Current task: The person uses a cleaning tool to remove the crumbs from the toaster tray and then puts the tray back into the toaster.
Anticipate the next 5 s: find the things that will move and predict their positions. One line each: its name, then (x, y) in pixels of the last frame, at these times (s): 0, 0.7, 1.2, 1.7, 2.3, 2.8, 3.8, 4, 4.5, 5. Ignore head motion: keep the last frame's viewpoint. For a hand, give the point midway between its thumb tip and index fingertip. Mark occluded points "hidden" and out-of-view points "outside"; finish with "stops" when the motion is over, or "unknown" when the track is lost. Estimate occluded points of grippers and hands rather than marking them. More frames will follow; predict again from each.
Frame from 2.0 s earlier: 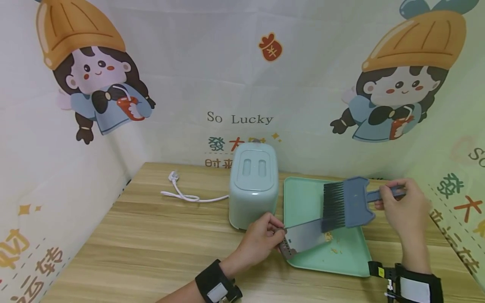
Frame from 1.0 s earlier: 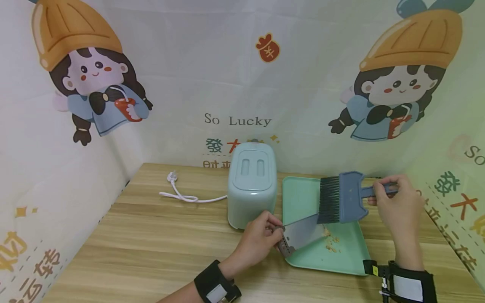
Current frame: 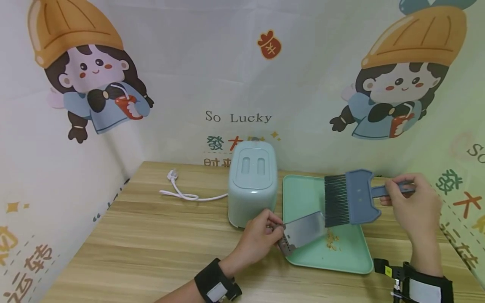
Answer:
blue hand brush: (358, 197) (361, 201) (355, 203) (354, 192) (349, 191) (350, 194) (355, 194) (333, 204) (357, 202) (350, 200)
right hand: (371, 179) (372, 180) (365, 181) (367, 177) (361, 177) (361, 179) (364, 179) (352, 183) (366, 181) (360, 181)

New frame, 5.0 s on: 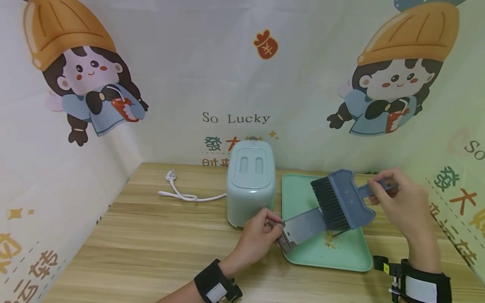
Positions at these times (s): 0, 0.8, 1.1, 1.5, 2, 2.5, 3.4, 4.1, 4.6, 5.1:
blue hand brush: (349, 199) (348, 199) (355, 206) (330, 207) (358, 205) (339, 195) (363, 199) (321, 209) (356, 203) (366, 201)
metal toaster crumb tray: (303, 229) (304, 228) (305, 228) (294, 233) (305, 229) (301, 230) (304, 228) (291, 237) (302, 226) (303, 225)
right hand: (358, 180) (356, 182) (364, 183) (347, 183) (367, 182) (356, 177) (376, 179) (335, 182) (367, 180) (375, 179)

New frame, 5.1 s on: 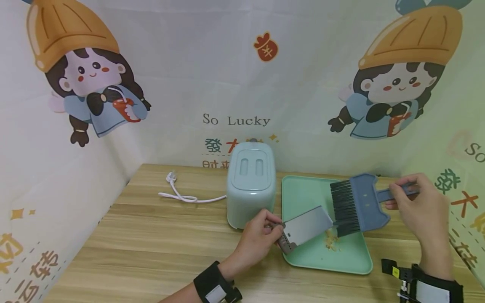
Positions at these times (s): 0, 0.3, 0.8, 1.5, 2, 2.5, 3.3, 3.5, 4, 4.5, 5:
blue hand brush: (367, 203) (368, 197) (367, 174) (396, 191) (397, 210) (396, 214) (393, 218) stops
right hand: (376, 181) (382, 180) (387, 179) (402, 196) (397, 214) (392, 225) (387, 233) (386, 234) (385, 234) (336, 219) (289, 226)

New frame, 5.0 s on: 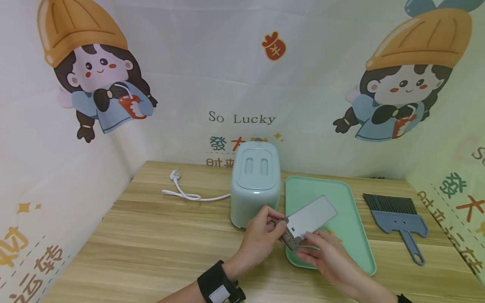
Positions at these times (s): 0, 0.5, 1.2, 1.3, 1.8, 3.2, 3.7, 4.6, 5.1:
metal toaster crumb tray: (308, 221) (310, 218) (305, 238) (302, 242) (276, 261) (250, 251) (250, 245) (252, 238) (252, 237)
left hand: (276, 215) (278, 213) (241, 158) (239, 156) (243, 159) stops
right hand: (294, 226) (294, 223) (296, 244) (293, 248) (273, 268) (250, 248) (253, 239) (257, 229) (255, 228)

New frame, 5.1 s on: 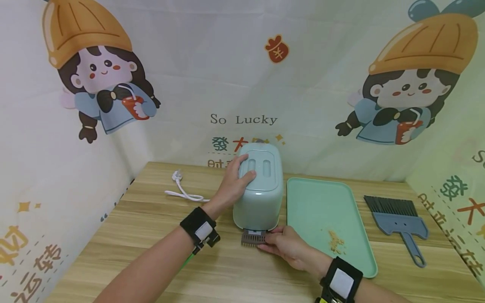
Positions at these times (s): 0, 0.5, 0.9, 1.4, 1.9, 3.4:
left hand: (244, 161) (244, 161) (235, 159) (236, 207) (235, 212) unknown
right hand: (257, 230) (261, 230) (268, 224) (265, 215) (264, 213) unknown

